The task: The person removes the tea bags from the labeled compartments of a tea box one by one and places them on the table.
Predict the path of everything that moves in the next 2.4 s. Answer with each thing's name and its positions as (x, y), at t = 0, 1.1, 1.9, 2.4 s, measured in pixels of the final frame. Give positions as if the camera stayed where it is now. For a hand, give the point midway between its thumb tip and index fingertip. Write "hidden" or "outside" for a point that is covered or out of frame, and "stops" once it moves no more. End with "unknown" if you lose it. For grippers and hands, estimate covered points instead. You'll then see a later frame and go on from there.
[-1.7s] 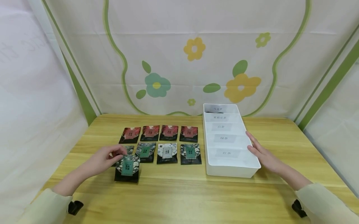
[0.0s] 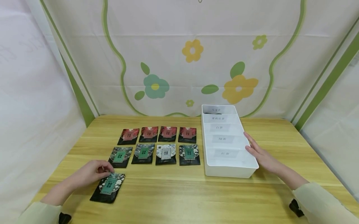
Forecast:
left hand: (110, 175) (117, 160) (164, 135) (193, 119)

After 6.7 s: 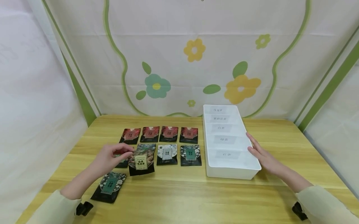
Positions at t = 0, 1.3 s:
brown tea bag with cream label: (141, 162) (139, 184)
left hand: (132, 154) (135, 175)

